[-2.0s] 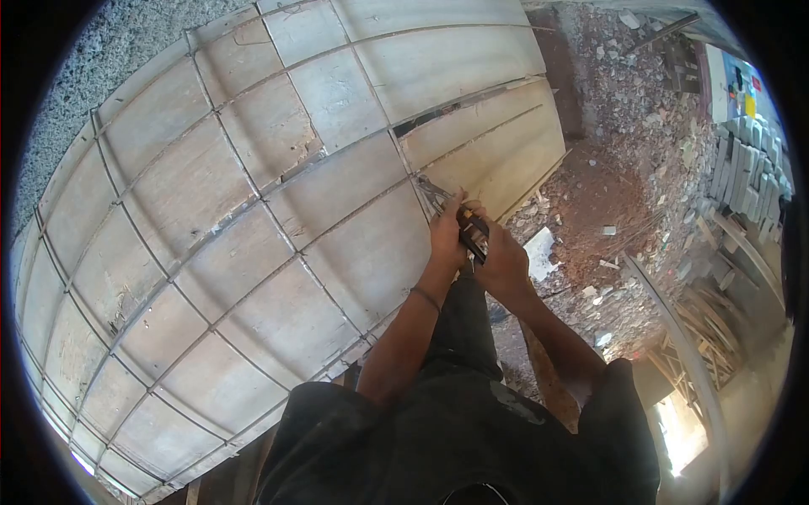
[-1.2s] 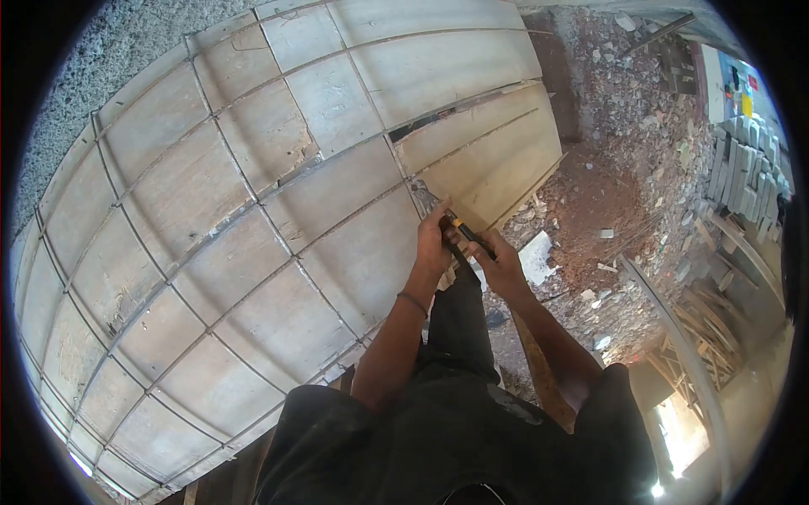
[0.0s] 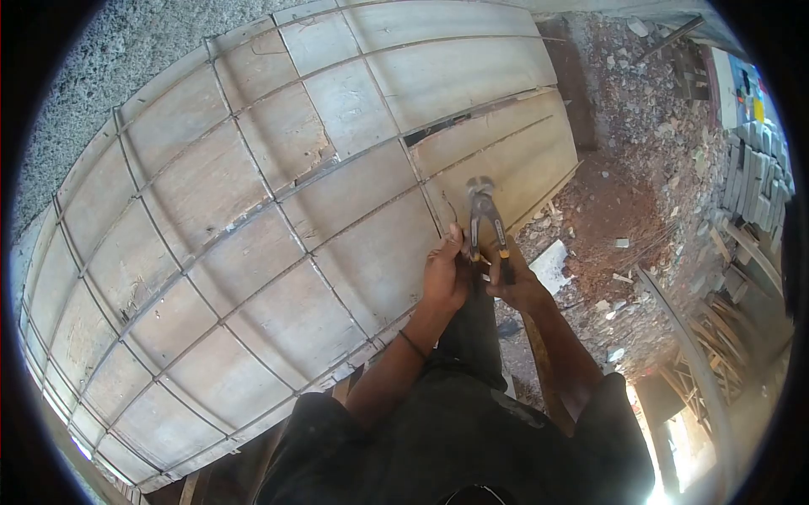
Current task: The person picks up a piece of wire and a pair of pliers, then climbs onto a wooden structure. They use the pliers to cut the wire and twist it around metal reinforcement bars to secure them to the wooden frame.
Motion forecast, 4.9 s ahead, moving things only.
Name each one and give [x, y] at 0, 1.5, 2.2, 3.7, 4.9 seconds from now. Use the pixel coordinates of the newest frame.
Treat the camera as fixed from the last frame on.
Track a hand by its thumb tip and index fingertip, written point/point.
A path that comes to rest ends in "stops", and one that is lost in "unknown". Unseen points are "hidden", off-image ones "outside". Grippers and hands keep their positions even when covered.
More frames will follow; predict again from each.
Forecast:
pliers with black and yellow handles: [487, 230] [442, 245] [448, 238] stops
length of thin tie wire: [451, 213] [408, 193] [452, 157] [407, 131] [437, 300]
left hand: [449, 223]/[469, 229] [394, 167]/[400, 167] [371, 123]/[372, 113] [401, 129]/[397, 129] [419, 179]/[420, 165]
right hand: [486, 283]/[483, 257] [437, 232]/[430, 223] [474, 172]/[466, 163] [413, 120]/[402, 121] [402, 127]/[413, 128]

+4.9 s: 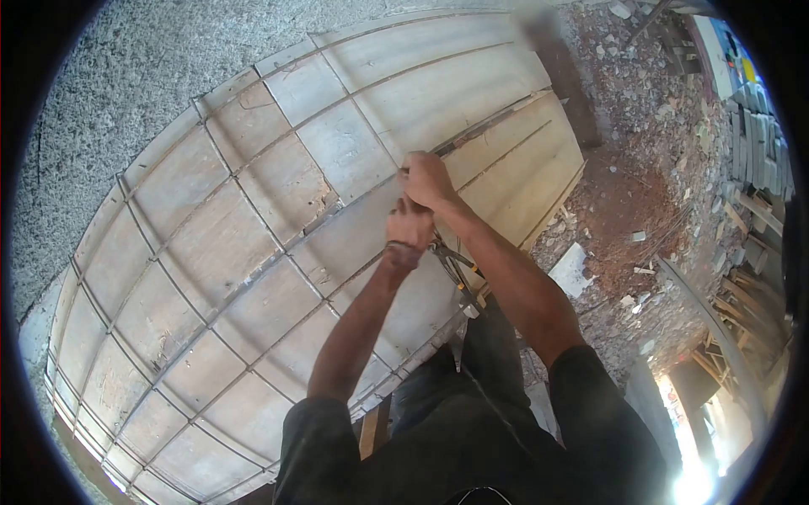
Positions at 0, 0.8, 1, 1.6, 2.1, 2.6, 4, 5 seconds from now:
pliers with black and yellow handles: [458, 268] [458, 268] [458, 268] [456, 265] [468, 254] [448, 230] [439, 216] [433, 228]
length of thin tie wire: [453, 331] [436, 329] [438, 311] [446, 304] [428, 301] [404, 320] hidden hidden
left hand: [423, 214]/[422, 200] [431, 201]/[425, 197] [425, 207]/[419, 200] [424, 209]/[417, 201] [417, 207]/[407, 205] [401, 202]/[400, 205] [411, 222]/[412, 204] [433, 199]/[423, 206]
right hand: [399, 165]/[410, 164] [399, 172]/[408, 171] [406, 180]/[418, 180] [467, 295]/[472, 270] [477, 271]/[475, 257] [471, 253]/[434, 230] [444, 235]/[440, 232] [450, 256]/[436, 265]

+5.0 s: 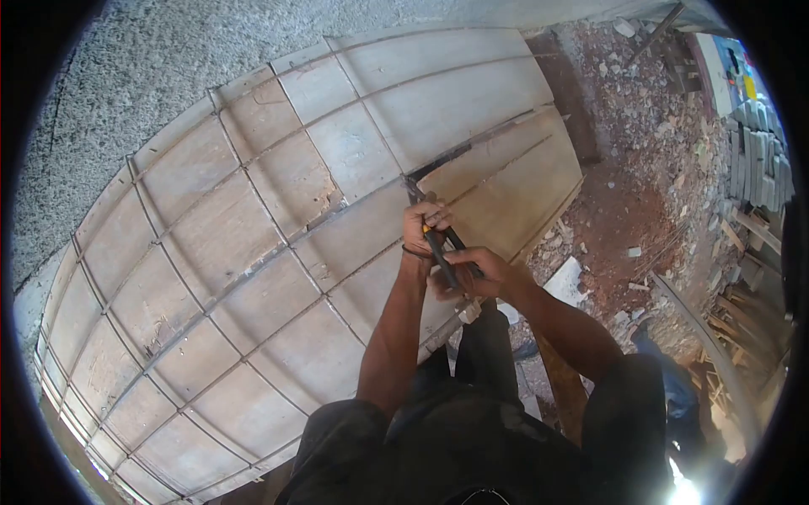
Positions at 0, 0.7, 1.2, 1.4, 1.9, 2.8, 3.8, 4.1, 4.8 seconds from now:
pliers with black and yellow handles: [434, 229] [451, 212] [443, 220] [446, 210] [448, 211] [445, 201] [447, 202] [443, 220] [449, 215]
left hand: [435, 202]/[425, 208] [454, 184]/[454, 197] [438, 188]/[442, 201] [447, 179]/[455, 191] [445, 178]/[449, 193] [441, 170]/[452, 185] [448, 167]/[458, 177] [435, 191]/[448, 185] [440, 181]/[450, 193]
right hand: [449, 255]/[436, 264] [481, 252]/[488, 234] [465, 252]/[461, 260] [481, 250]/[488, 239] [470, 242]/[468, 248] [483, 227]/[489, 225] [495, 221]/[497, 191] [469, 263]/[483, 265] [490, 231]/[491, 240]

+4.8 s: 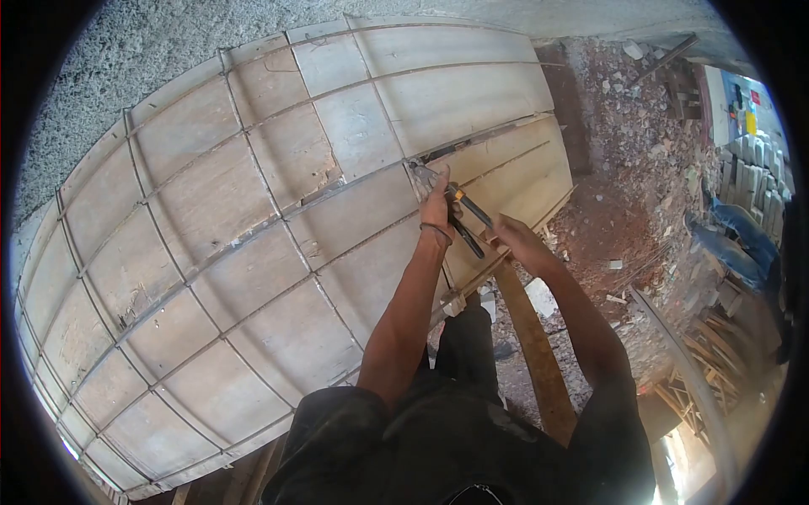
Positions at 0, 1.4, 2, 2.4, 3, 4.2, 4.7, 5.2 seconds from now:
pliers with black and yellow handles: [453, 202] [457, 194] [423, 249] [321, 293] [216, 347] [273, 252] stops
length of thin tie wire: hidden hidden [439, 290] [543, 243] [507, 213] [441, 246] [426, 215] [402, 166]
left hand: [444, 168]/[452, 182] [451, 165]/[464, 167] [437, 254]/[416, 233] [327, 271]/[319, 260] [183, 346]/[196, 339] [289, 242]/[255, 231] [367, 161]/[372, 157] [344, 98]/[353, 99]
right hand: [490, 223]/[488, 233] [490, 229]/[493, 211] [464, 293]/[471, 268] [532, 261]/[515, 260] [504, 215]/[492, 196] [445, 258]/[439, 244] [460, 244]/[456, 230] [440, 222]/[427, 215]

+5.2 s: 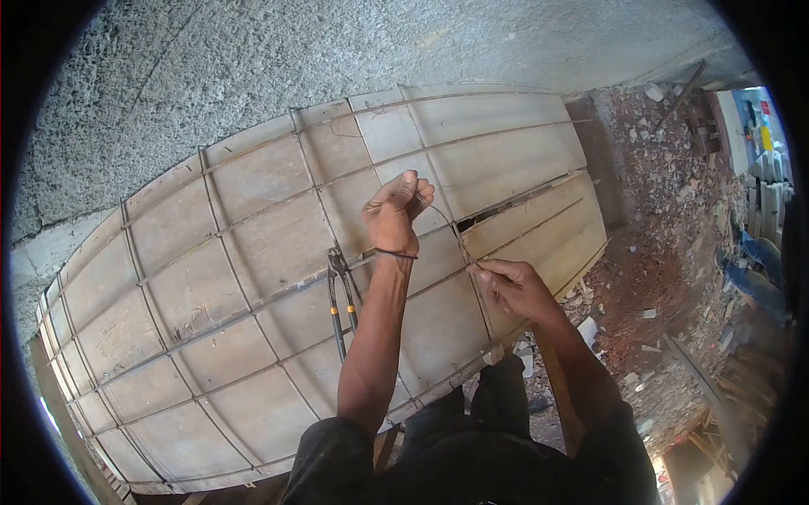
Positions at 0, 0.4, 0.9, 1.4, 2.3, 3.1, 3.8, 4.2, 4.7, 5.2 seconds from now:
pliers with black and yellow handles: [341, 297] [341, 297] [341, 297] [341, 297] [341, 297] [341, 297] [341, 297] [341, 297] [340, 277] [373, 295]
length of thin tie wire: [455, 231] [472, 164] [446, 150] [441, 153] [437, 147] [432, 166] [455, 194] [455, 202] [467, 192] [467, 192]
left hand: [410, 174]/[416, 174] [432, 147]/[429, 147] [407, 140]/[412, 132] [414, 141]/[411, 140] [421, 140]/[417, 148] [414, 179]/[417, 172] [455, 185]/[444, 169] [448, 196]/[440, 179] [358, 284]/[323, 264] [383, 298]/[378, 283]
right hand: [484, 278]/[474, 272] [494, 191]/[492, 191] [463, 157]/[462, 159] [459, 156]/[459, 158] [441, 139]/[435, 143] [429, 150]/[428, 155] [422, 151]/[429, 163] [420, 154]/[432, 155] [457, 141]/[452, 147] [552, 248]/[555, 217]

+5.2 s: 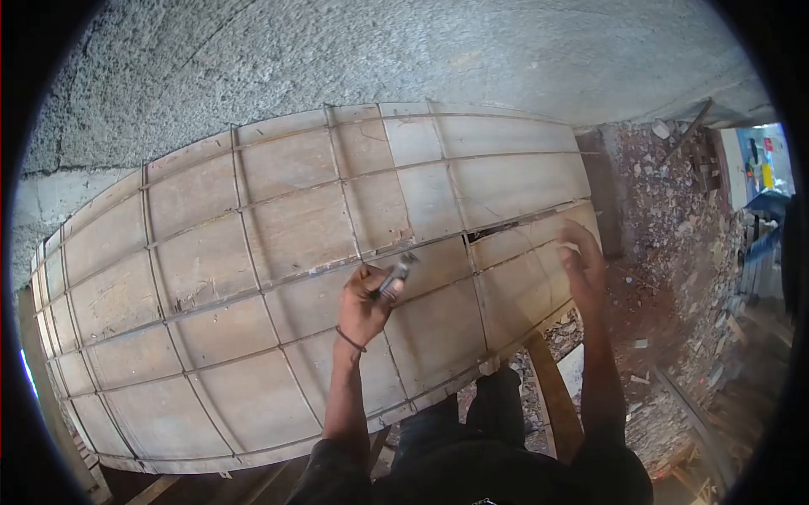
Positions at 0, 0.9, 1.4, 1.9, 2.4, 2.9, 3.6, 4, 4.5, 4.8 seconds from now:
pliers with black and yellow handles: [392, 280] [508, 200] [489, 191] [483, 180] [477, 183] [480, 180] [472, 184] [478, 186] [480, 182] [477, 193]
length of thin tie wire: [487, 210] [480, 205] [474, 205] [471, 214] [469, 222] hidden hidden hidden hidden hidden
left hand: [401, 285]/[396, 271] [466, 177]/[442, 173] [458, 181]/[436, 173] [460, 180]/[454, 176] [464, 179]/[461, 173] [457, 162]/[470, 168] [470, 162]/[475, 171] [475, 164]/[474, 172] [478, 162]/[482, 170] [467, 164]/[472, 172]
right hand: [560, 251]/[563, 224] [512, 233]/[506, 225] [492, 212]/[500, 216] [483, 203]/[493, 211] [484, 204]/[489, 196] [489, 202]/[490, 189] [489, 218]/[494, 211] [496, 218]/[503, 201] [505, 210]/[512, 187] [496, 215]/[502, 208]

